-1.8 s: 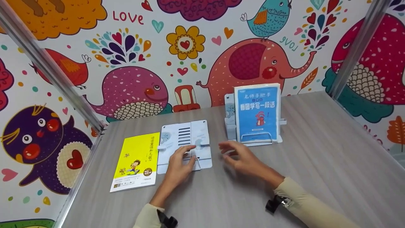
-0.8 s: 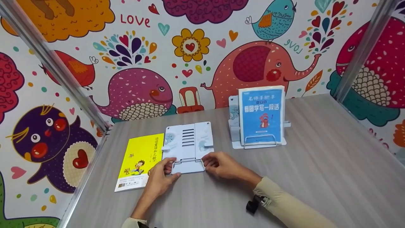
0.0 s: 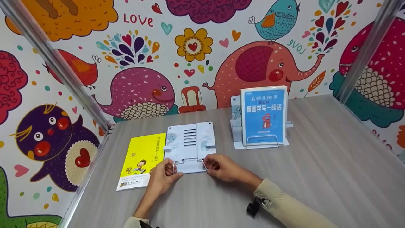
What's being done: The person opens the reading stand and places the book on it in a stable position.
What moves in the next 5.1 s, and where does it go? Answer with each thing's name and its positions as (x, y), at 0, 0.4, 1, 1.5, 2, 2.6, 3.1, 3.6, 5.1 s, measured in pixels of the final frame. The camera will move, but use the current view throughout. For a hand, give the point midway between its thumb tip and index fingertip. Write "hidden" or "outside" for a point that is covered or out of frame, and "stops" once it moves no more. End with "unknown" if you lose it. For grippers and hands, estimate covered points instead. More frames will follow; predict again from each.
left hand: (179, 174) (179, 172) (167, 152) (166, 148) (163, 145) (161, 145) (163, 145) (165, 144) (168, 144)
right hand: (206, 173) (206, 172) (216, 151) (216, 148) (216, 144) (217, 142) (219, 143) (220, 142) (219, 150)

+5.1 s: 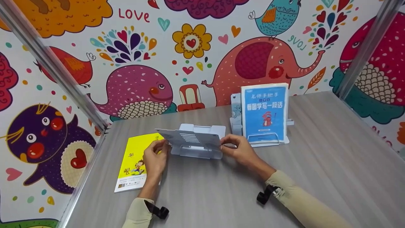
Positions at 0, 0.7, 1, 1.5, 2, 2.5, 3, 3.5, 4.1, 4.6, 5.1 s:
left hand: (167, 143) (171, 139) (171, 138) (176, 136) (178, 136) (168, 130) (174, 138) (181, 140) (181, 140) (190, 145) (202, 147)
right hand: (219, 149) (211, 156) (209, 157) (203, 161) (197, 168) (215, 155) (217, 157) (217, 158) (213, 160) (207, 163) (207, 162)

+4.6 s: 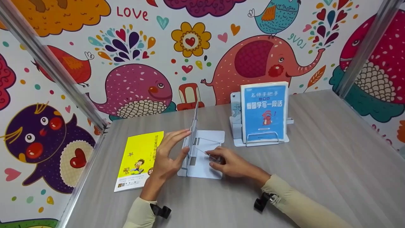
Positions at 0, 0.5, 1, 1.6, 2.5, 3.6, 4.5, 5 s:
pale blue folding reading stand: (196, 144) (200, 144) (200, 144) (200, 143) (200, 143) (202, 137) (198, 135) (195, 132)
left hand: (189, 144) (202, 146) (190, 133) (192, 136) (191, 139) (185, 143) (181, 149) (180, 150)
right hand: (207, 162) (207, 161) (204, 162) (193, 170) (194, 168) (213, 160) (218, 153) (220, 147)

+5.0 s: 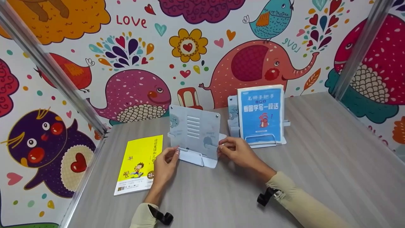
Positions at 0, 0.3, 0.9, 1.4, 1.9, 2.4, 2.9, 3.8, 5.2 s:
yellow book: (140, 165) (140, 165) (140, 165) (140, 165) (140, 165) (140, 165) (140, 163) (144, 162) (163, 142)
left hand: (179, 153) (180, 155) (182, 157) (185, 154) (183, 153) (158, 154) (127, 164) (126, 164) (142, 151)
right hand: (218, 150) (219, 146) (211, 156) (213, 156) (211, 154) (190, 171) (173, 171) (165, 171) (188, 156)

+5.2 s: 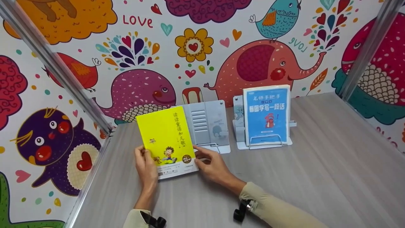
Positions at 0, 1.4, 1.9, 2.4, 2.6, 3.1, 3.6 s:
yellow book: (168, 141) (198, 113) (198, 115) (195, 111) (195, 112) (197, 116) (198, 124)
left hand: (147, 151) (177, 124) (177, 125) (176, 125) (175, 124) (178, 128) (178, 133)
right hand: (193, 156) (224, 126) (224, 124) (219, 126) (220, 127) (221, 131) (220, 131)

